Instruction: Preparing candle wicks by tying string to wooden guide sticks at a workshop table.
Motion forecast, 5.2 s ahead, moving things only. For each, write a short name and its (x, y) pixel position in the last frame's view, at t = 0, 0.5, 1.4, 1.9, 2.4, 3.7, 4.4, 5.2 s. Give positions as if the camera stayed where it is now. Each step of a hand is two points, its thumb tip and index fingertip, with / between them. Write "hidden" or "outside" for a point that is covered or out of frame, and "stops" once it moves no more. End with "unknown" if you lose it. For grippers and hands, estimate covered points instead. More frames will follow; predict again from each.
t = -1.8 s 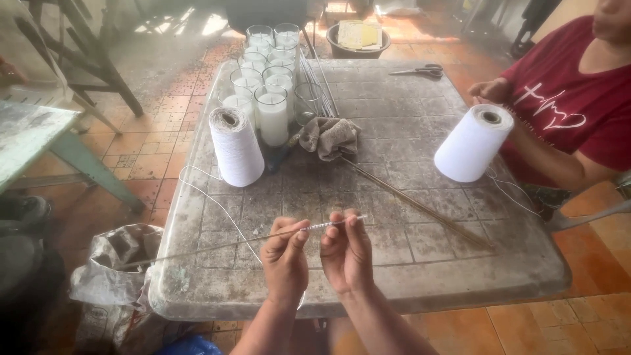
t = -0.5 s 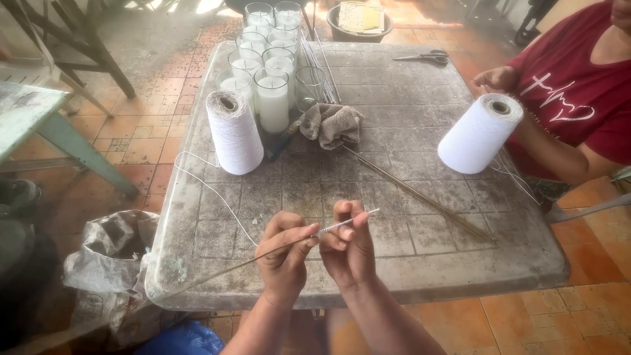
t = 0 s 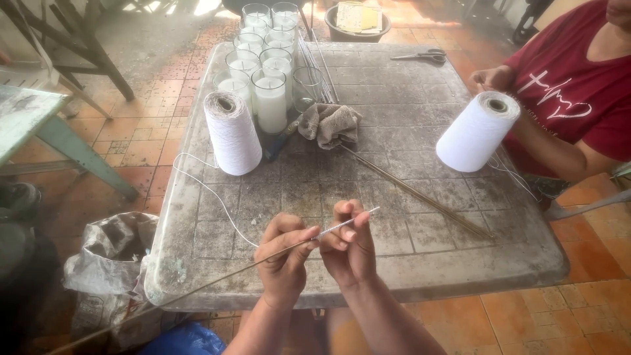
thin wooden stick partly wrapped in string: (251, 265) (250, 269) (248, 271) (250, 275) (260, 278) (259, 275) (278, 272) (268, 277)
white wick string: (223, 204) (220, 204) (211, 204) (211, 204) (213, 206) (215, 207) (217, 208) (217, 216)
left hand: (315, 242)/(316, 231) (315, 244)/(315, 233) (313, 248)/(313, 235) (314, 253)/(315, 239) (316, 255)/(315, 243) (315, 254)/(318, 241) (316, 255)/(318, 242) (319, 258)/(319, 246)
right hand: (367, 215)/(359, 223) (368, 216)/(359, 223) (369, 218)/(359, 216) (368, 223)/(360, 218) (367, 225)/(363, 221) (374, 226)/(363, 232) (356, 228)/(361, 204) (375, 226)/(365, 231)

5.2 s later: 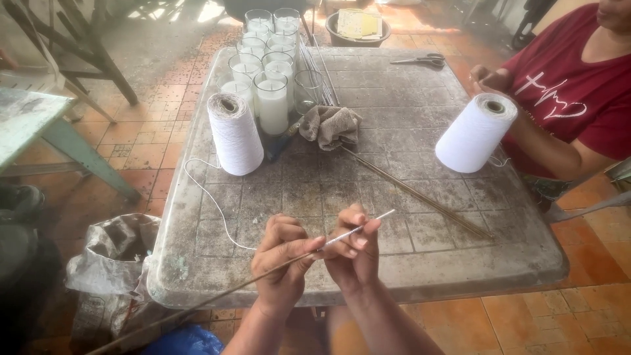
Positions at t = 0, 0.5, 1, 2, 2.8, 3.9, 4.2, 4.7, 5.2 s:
thin wooden stick partly wrapped in string: (270, 272) (277, 271) (278, 273) (281, 271) (286, 272) (295, 271) (291, 272) (292, 273) (297, 277)
white wick string: (221, 212) (219, 210) (219, 212) (219, 213) (220, 206) (220, 206) (225, 197) (225, 203) (224, 207)
left hand: (321, 253)/(320, 241) (319, 254)/(319, 240) (317, 255)/(317, 244) (317, 257)/(318, 243) (320, 259)/(321, 246) (322, 259)/(324, 248) (322, 260)/(325, 249) stops
right hand: (376, 223)/(366, 229) (370, 220)/(363, 224) (374, 221)/(363, 226) (374, 220)/(367, 218) (382, 223)/(367, 214) (374, 225)/(362, 195) (383, 224)/(372, 228) (381, 227)/(375, 228) (376, 225)/(374, 221)

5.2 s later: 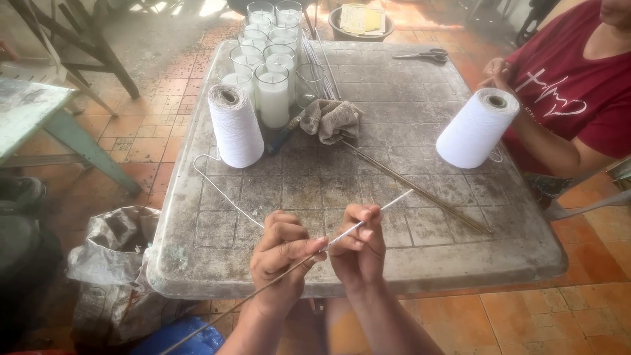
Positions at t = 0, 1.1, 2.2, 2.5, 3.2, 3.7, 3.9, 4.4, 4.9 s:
thin wooden stick partly wrapped in string: (296, 266) (303, 261) (287, 264) (282, 267) (285, 264) (286, 258) (285, 253) (291, 253) (311, 236)
white wick string: (224, 195) (224, 197) (221, 202) (222, 205) (223, 205) (222, 200) (228, 194) (221, 211) (226, 202)
left hand: (325, 253)/(325, 243) (326, 254)/(325, 239) (321, 253)/(322, 240) (318, 253)/(320, 241) (317, 250)/(316, 237) (315, 242)/(314, 231) (315, 244)/(318, 230) (318, 240)/(321, 227) (317, 239)/(319, 227)
right hand: (376, 216)/(374, 212) (374, 209)/(376, 204) (377, 217)/(378, 216) (387, 221)/(373, 210) (365, 222)/(368, 202) (359, 220)/(362, 192) (377, 213)/(367, 216) (374, 210)/(369, 213) (360, 213)/(365, 198)

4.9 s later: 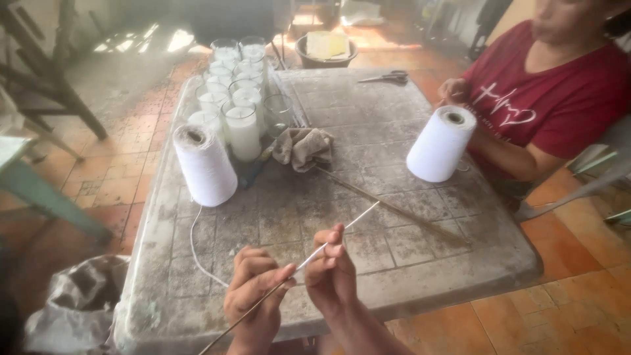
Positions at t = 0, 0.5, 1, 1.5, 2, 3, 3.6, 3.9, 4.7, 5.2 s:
thin wooden stick partly wrapped in string: (288, 277) (286, 271) (285, 273) (278, 278) (266, 290) (269, 253) (285, 246) (289, 242) (299, 235) (299, 238)
left hand: (293, 281)/(293, 269) (291, 273)/(292, 263) (290, 276)/(290, 264) (286, 283)/(285, 268) (286, 284)/(287, 271) (271, 256)/(274, 256) (270, 260)/(272, 255) (268, 257)/(270, 261) (267, 258)/(269, 262) (277, 251)/(275, 224)
right hand: (337, 244)/(340, 229) (333, 239)/(330, 213) (336, 242)/(328, 212) (346, 243)/(334, 228) (349, 248)/(343, 239) (279, 266)/(274, 265) (288, 258)/(298, 255) (296, 251)/(291, 252) (303, 246)/(304, 245) (302, 246)/(301, 242)

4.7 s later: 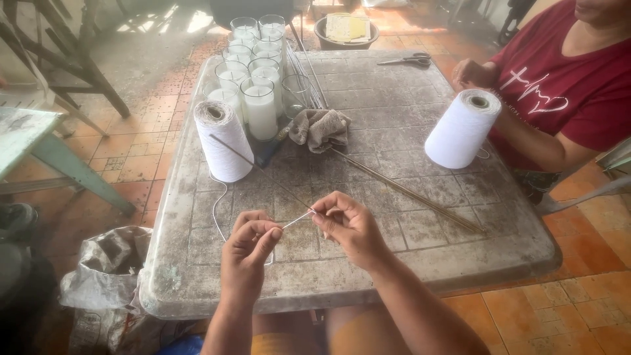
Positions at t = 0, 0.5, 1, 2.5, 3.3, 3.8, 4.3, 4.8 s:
thin wooden stick partly wrapped in string: (312, 209) (312, 211) (307, 215) (305, 221) (307, 261) (317, 267) (327, 261) (316, 271)
white wick string: (214, 215) (216, 224) (222, 223) (222, 218) (243, 223) (247, 218) (275, 205) (270, 214)
left hand: (280, 230)/(282, 234) (290, 223)/(289, 198) (316, 223)/(314, 202) (297, 225)/(297, 223) (359, 250)/(356, 235) (362, 263)/(361, 250) (356, 258)/(356, 246) (356, 264)/(353, 257)
right hand: (315, 220)/(316, 219) (315, 220)/(314, 215) (315, 222)/(314, 218) (348, 225)/(349, 199) (415, 220)/(404, 219) (412, 235)/(412, 228) (399, 238)/(405, 200) (412, 239)/(399, 239)

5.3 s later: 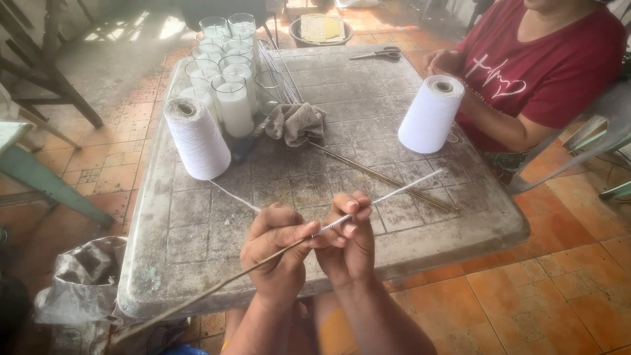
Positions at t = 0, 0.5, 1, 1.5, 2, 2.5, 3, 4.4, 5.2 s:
thin wooden stick partly wrapped in string: (292, 246) (311, 228) (308, 223) (282, 248) (283, 244) (283, 232) (277, 235) hidden (195, 125)
white wick string: (235, 196) (244, 189) (249, 185) (232, 196) (206, 209) (202, 211) (209, 199) hidden hidden
left hand: (316, 238)/(315, 228) (317, 229)/(315, 222) (316, 229)/(310, 217) (308, 239)/(304, 229) (299, 241)/(292, 228) (285, 235)/(282, 225) (282, 235)/(282, 225) outside (172, 115)/(176, 131)
right hand: (365, 213)/(362, 205) (347, 209)/(354, 192) (349, 212)/(346, 174) (356, 213)/(347, 215) (347, 204)/(335, 205) (339, 204)/(331, 205) (340, 206)/(331, 207) (305, 233)/(301, 228) (327, 228)/(321, 227)

